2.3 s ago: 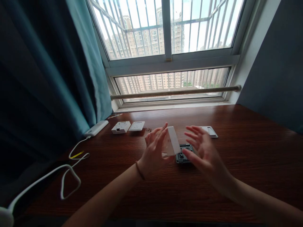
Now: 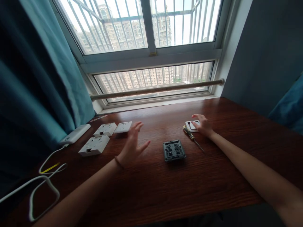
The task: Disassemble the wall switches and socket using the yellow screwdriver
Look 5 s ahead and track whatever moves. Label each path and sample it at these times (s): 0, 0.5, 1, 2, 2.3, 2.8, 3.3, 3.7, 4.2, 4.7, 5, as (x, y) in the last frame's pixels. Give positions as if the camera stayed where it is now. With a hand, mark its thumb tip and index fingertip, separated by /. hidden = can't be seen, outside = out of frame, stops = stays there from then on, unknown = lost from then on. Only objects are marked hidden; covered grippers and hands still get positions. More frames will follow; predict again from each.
white switch rocker: (192, 125) (192, 125) (193, 122) (169, 148) (168, 148) (170, 150) (170, 152) (170, 151) (169, 150) stops
left hand: (148, 141)/(143, 125) (169, 160)/(166, 135) (169, 159)/(167, 137) unknown
right hand: (193, 123)/(192, 118) (194, 130)/(192, 121) (191, 128)/(192, 116) (171, 155)/(171, 137) (174, 147)/(176, 139) (173, 150)/(177, 141) (173, 152)/(177, 143) (175, 147)/(177, 138) (178, 143)/(175, 138) (188, 127)/(186, 125) (200, 129)/(196, 120)

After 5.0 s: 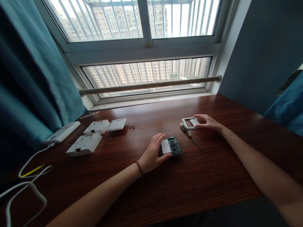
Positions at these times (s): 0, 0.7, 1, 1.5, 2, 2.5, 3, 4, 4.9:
dark gray switch mechanism base: (171, 148) (172, 148) (170, 150) (170, 150) (171, 149) (167, 149) (165, 150) (166, 155) (166, 153)
white switch rocker: (166, 146) (166, 148) (166, 147) (166, 147) (167, 147) (163, 150) (161, 151) (162, 157) (162, 154)
white switch rocker: (195, 122) (179, 136) (174, 143) (173, 143) (173, 144) (170, 147) (167, 148) (170, 155) (170, 151)
left hand: (170, 154)/(167, 136) (173, 160)/(170, 137) (172, 161)/(173, 142) (172, 161)/(172, 140) (172, 161)/(173, 143) (168, 146)/(164, 135) (165, 143)/(164, 138) (170, 147)/(167, 143) (169, 146)/(164, 144)
right hand: (197, 126)/(194, 117) (183, 143)/(178, 123) (176, 153)/(172, 129) (176, 152)/(171, 130) (173, 147)/(173, 134) (169, 154)/(170, 140) (169, 152)/(171, 142) (169, 149)/(175, 152) (168, 157)/(172, 149)

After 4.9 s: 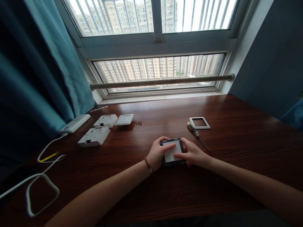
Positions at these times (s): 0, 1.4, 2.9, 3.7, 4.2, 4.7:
dark gray switch mechanism base: (173, 152) (170, 151) (172, 148) (174, 143) (176, 146) (176, 146)
white switch rocker: (169, 153) (167, 151) (169, 147) (170, 142) stops
white switch rocker: (177, 150) (176, 149) (177, 147) (178, 141) stops
left hand: (176, 144)/(171, 142) (174, 143)/(170, 142) (169, 137)/(167, 137) (164, 135)/(167, 133) (165, 135)/(163, 129) (169, 142)/(163, 126)
right hand: (174, 156)/(178, 147) (176, 153)/(176, 146) (177, 142)/(178, 145) (182, 137)/(181, 134) (201, 125)/(204, 113) (201, 128)/(204, 113)

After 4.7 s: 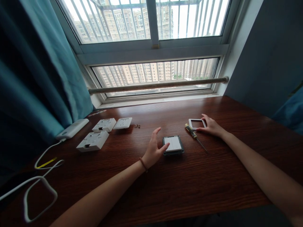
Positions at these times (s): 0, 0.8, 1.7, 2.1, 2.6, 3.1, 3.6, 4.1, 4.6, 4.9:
white switch rocker: (169, 144) (169, 144) (169, 144) (168, 144) (168, 145) (169, 155) (167, 157) (166, 152) (166, 154) (166, 150)
white switch rocker: (177, 143) (177, 143) (177, 143) (176, 142) (176, 143) (178, 154) (177, 157) (175, 153) (176, 155) (174, 151)
white square switch frame: (197, 124) (185, 126) (172, 145) (173, 145) (173, 146) (173, 155) (172, 157) (170, 154) (171, 155) (169, 151)
left hand: (168, 144)/(162, 129) (169, 147)/(163, 129) (167, 159)/(167, 136) (167, 159)/(167, 135) (164, 138)/(164, 137) (167, 143)/(165, 146) (168, 144)/(164, 148) (164, 139)/(164, 143) (165, 140)/(164, 145) (163, 138)/(163, 142)
right hand: (198, 129)/(201, 114) (187, 134)/(192, 116) (178, 155)/(178, 131) (177, 147)/(178, 132) (178, 145)/(177, 136) (178, 142)/(180, 144) (178, 144)/(181, 147) (179, 141)/(180, 145) (179, 142)/(181, 147) (180, 139)/(180, 144)

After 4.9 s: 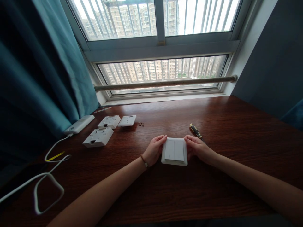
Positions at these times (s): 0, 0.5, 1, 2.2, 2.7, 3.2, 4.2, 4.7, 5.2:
white switch rocker: (170, 150) (168, 142) (173, 135) (157, 132) (117, 140) (116, 136) stops
white switch rocker: (179, 151) (177, 140) (182, 135) (164, 134) (125, 139) (124, 136) stops
white square switch frame: (174, 151) (172, 144) (178, 137) (160, 134) (121, 142) (120, 138) stops
yellow and black screwdriver: (197, 133) (197, 133) (197, 133) (197, 133) (197, 133) (197, 133) (196, 130) (189, 144) (165, 132)
left hand: (168, 137)/(168, 141) (167, 136)/(170, 140) (168, 138)/(170, 137) (153, 138)/(153, 134) (114, 145)/(115, 142) (113, 141)/(113, 140) (160, 154)/(165, 149) (179, 154)/(182, 143) (165, 138)/(166, 133)
right hand: (185, 139)/(185, 144) (184, 141)/(182, 138) (186, 139)/(182, 132) (183, 145)/(181, 132) (181, 146)/(180, 137) (182, 146)/(180, 138) (194, 134)/(197, 131) (183, 149)/(179, 149) (187, 145)/(180, 141)

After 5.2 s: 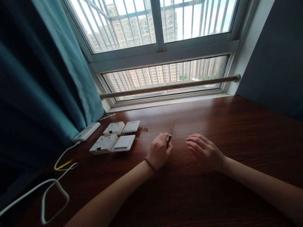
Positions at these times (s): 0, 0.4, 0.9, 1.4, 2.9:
yellow and black screwdriver: (169, 137) (150, 132) (149, 132) (149, 132) (146, 137)
left hand: (170, 143)/(170, 138) (151, 134)/(148, 132) (150, 134)/(147, 132) (151, 134)/(147, 132) (196, 190)/(203, 168)
right hand: (192, 150)/(185, 146) (192, 150)/(185, 144) (192, 149)/(185, 143) (191, 149)/(185, 143) (197, 206)/(174, 169)

